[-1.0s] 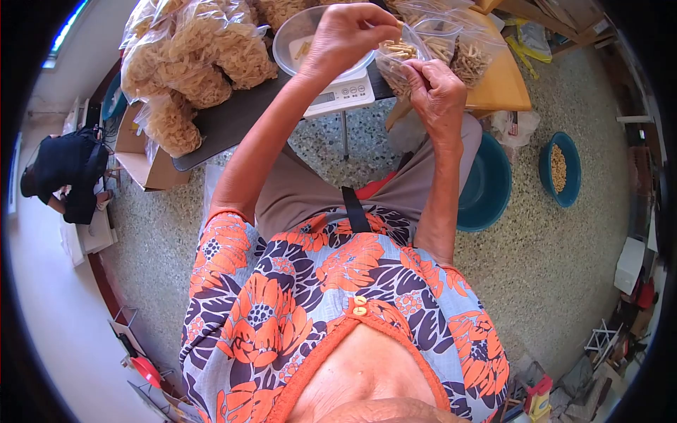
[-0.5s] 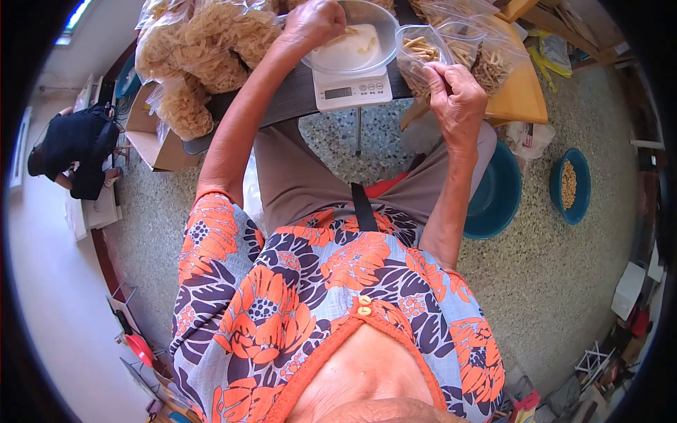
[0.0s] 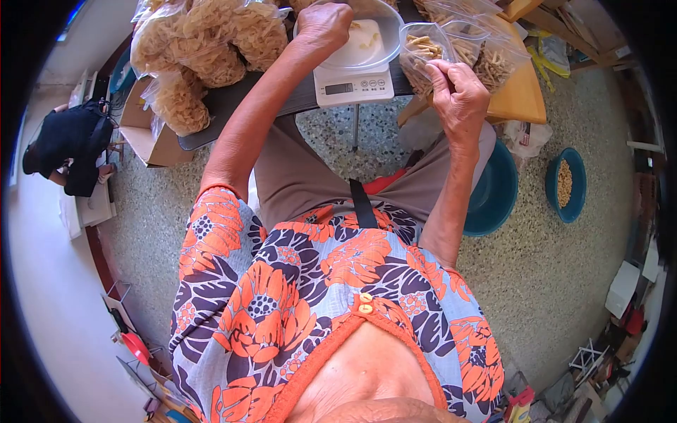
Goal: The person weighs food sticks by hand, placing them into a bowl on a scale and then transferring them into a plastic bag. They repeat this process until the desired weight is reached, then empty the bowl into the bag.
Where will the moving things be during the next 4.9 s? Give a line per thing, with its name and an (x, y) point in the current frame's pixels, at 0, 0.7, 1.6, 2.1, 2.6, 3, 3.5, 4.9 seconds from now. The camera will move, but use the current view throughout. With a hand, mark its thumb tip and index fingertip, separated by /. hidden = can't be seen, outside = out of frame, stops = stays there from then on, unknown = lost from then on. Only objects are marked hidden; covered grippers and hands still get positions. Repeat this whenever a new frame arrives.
pale food stick: (365, 28) (419, 23) hidden hidden hidden hidden hidden hidden
pale food stick: hidden hidden (355, 27) (375, 15) hidden hidden hidden hidden
left hand: (348, 25)/(335, 22) (413, 19)/(412, 19) (344, 21)/(344, 19) (371, 15)/(368, 17) (420, 23)/(417, 17) (339, 15)/(338, 14) (331, 27)/(332, 27) (356, 21)/(358, 19)

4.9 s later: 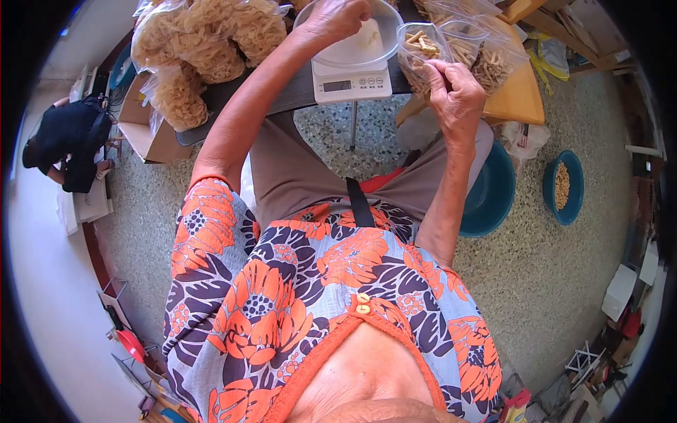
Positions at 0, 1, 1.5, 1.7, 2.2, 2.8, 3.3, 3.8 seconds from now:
small clear zip bag of food sticks: (421, 55) (420, 56) (421, 56) (421, 57) (419, 56) (419, 61) (424, 61) (443, 62)
left hand: (356, 20)/(358, 17) (366, 28)/(371, 31) (363, 48)/(368, 39) (365, 47)/(366, 41) (364, 40)/(362, 38) (421, 34)/(417, 34) (427, 39)/(421, 33) (439, 42)/(433, 35)
right hand: (426, 66)/(431, 61) (428, 67)/(432, 62) (427, 67)/(431, 63) (427, 66)/(431, 63) (425, 66)/(430, 62) (425, 67)/(429, 63) (436, 66)/(439, 61) (465, 61)/(468, 58)

